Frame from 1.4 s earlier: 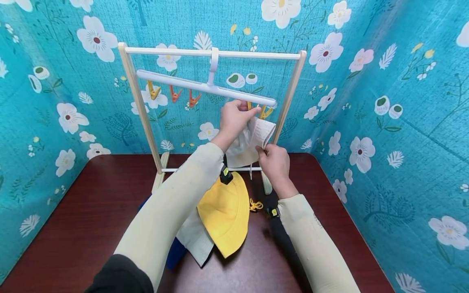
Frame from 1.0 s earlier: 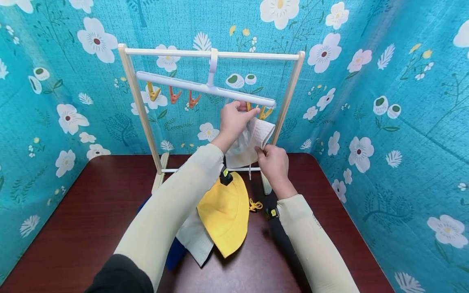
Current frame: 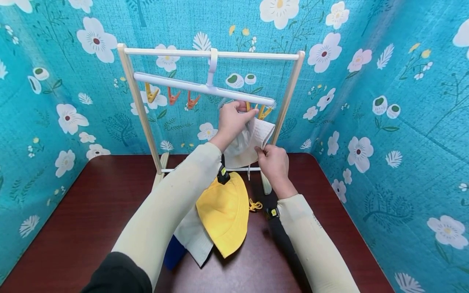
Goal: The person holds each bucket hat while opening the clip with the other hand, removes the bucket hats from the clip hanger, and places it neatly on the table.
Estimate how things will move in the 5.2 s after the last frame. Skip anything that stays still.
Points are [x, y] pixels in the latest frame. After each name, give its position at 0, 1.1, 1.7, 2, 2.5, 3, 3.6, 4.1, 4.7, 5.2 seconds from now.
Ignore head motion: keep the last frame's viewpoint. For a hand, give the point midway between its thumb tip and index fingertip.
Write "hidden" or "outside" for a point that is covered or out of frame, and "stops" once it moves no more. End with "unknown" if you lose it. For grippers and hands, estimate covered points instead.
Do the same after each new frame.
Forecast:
cream bucket hat: [248, 142] [247, 143] [248, 144] [250, 144] [251, 144] [253, 146] [255, 149] [255, 150] [258, 152] [270, 151]
right hand: [263, 153] [264, 156] [265, 157] [266, 158] [268, 159] [270, 161] [273, 164] [272, 164] [278, 166] [290, 165]

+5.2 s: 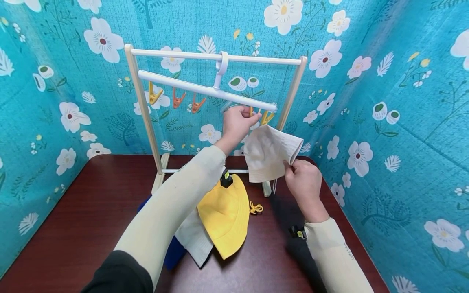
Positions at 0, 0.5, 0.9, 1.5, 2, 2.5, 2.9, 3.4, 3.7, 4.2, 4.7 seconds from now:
cream bucket hat: [271, 153] [274, 153] [276, 152] [277, 152] [278, 152] [279, 151] [280, 152] [281, 151] [283, 151] stops
left hand: [262, 114] [260, 114] [260, 115] [257, 121] [249, 129] [238, 138] [226, 148] [210, 161] [204, 170] [194, 187] [193, 194]
right hand: [291, 167] [294, 166] [295, 166] [297, 166] [298, 164] [299, 164] [300, 164] [301, 164] [303, 165] stops

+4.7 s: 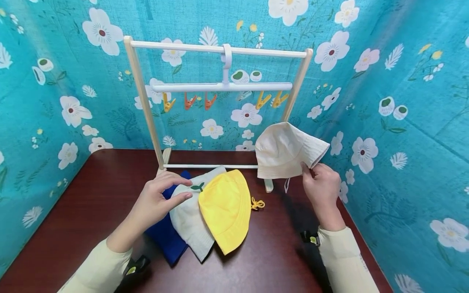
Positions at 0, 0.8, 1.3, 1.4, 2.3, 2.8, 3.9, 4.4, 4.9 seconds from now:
cream bucket hat: [288, 150] [280, 153] [273, 157] [272, 157] [259, 176] [254, 180] [249, 190] [248, 193] [248, 194]
left hand: [194, 190] [182, 184] [178, 182] [179, 182] [177, 184] [178, 187] stops
right hand: [309, 163] [300, 166] [294, 168] [293, 169] [282, 189] [277, 194] [270, 205] [269, 208] [268, 210]

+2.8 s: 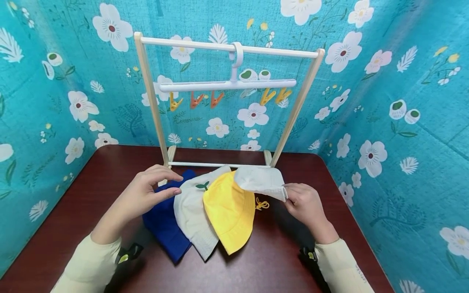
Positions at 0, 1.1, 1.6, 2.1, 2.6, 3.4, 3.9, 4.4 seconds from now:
cream bucket hat: [260, 181] [255, 190] [254, 193] [254, 194] [254, 196] stops
right hand: [283, 195] [276, 206] [274, 209] [273, 211] [275, 212] [275, 215] stops

